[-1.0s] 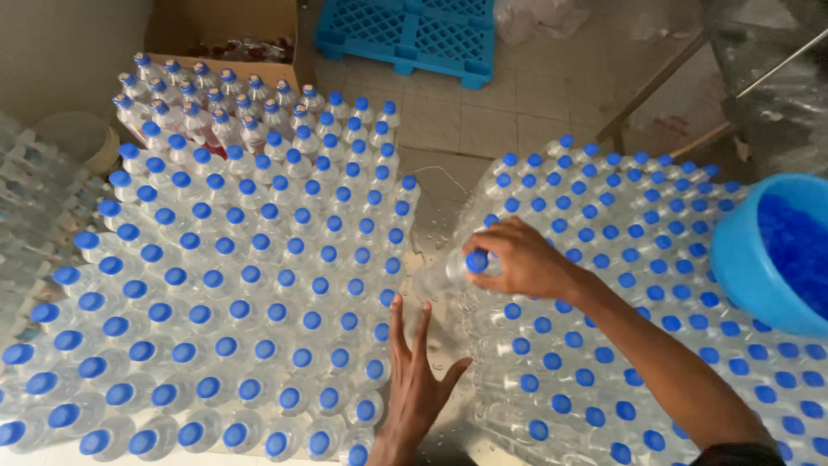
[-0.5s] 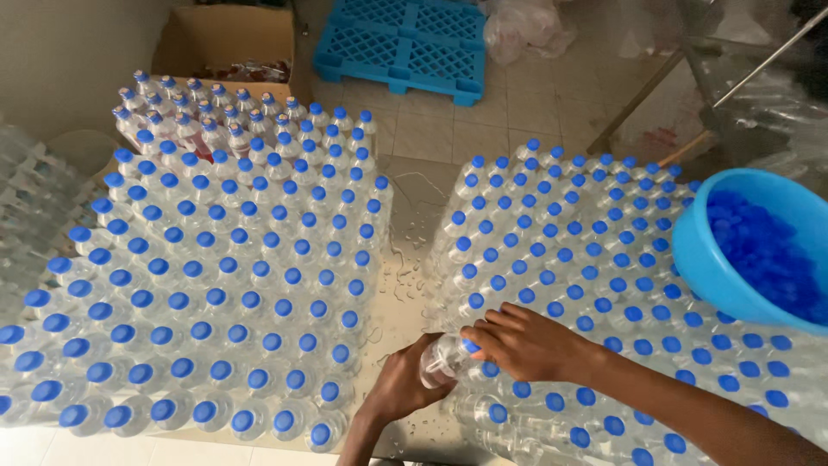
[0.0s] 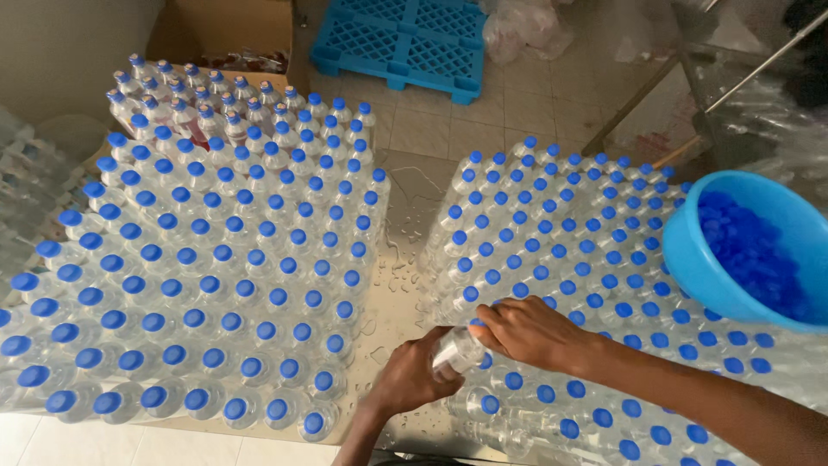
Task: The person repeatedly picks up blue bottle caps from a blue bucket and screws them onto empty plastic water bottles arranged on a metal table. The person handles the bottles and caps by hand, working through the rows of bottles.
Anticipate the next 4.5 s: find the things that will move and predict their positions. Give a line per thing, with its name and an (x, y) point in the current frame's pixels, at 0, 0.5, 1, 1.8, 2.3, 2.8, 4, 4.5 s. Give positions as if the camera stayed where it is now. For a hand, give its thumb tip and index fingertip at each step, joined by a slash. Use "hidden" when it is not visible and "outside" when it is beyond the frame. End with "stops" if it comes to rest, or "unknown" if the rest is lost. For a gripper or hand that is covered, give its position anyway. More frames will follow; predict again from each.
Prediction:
clear plastic bottle with blue cap: (454, 353) (461, 345) (463, 351) (433, 409) (423, 265) (402, 164) (385, 164) (385, 164)
clear plastic bottle with blue cap: (445, 229) (445, 229) (445, 229) (445, 229) (445, 229) (445, 229) (441, 227) (422, 232)
left hand: (454, 377)/(459, 337) (460, 366)/(457, 320) (467, 372)/(461, 324) (410, 439)/(450, 419) (439, 305)/(402, 249) (347, 296)/(297, 252) (362, 335)/(332, 278) (392, 381)/(372, 334)
right hand: (473, 333)/(490, 330) (482, 301)/(509, 326) (491, 311)/(512, 326) (462, 383)/(475, 367) (417, 251)/(419, 251) (402, 145)/(409, 146) (451, 218)/(460, 206) (429, 229)/(430, 216)

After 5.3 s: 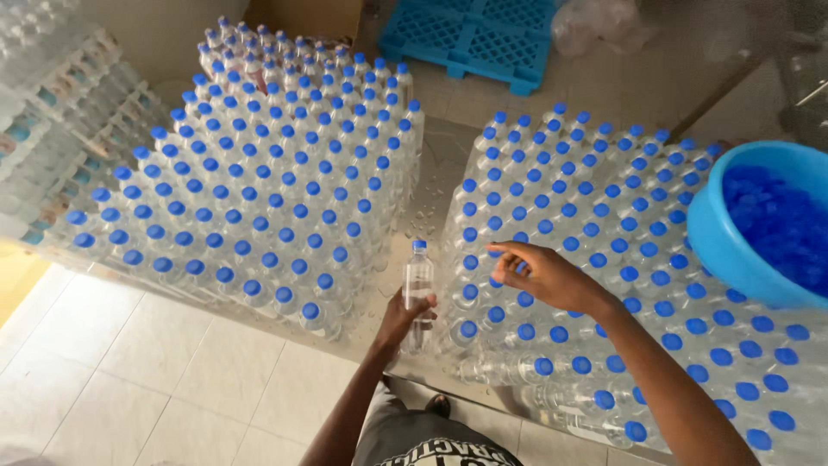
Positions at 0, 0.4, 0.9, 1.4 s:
clear plastic bottle with blue cap: (419, 287) (419, 300) (431, 306) (410, 324)
left hand: (435, 300)/(425, 289) (440, 308)/(426, 306) (444, 343)/(429, 299) (404, 363)/(411, 321)
right hand: (494, 279)/(487, 249) (540, 335)/(527, 313) (476, 287)/(464, 260) (436, 295)/(468, 322)

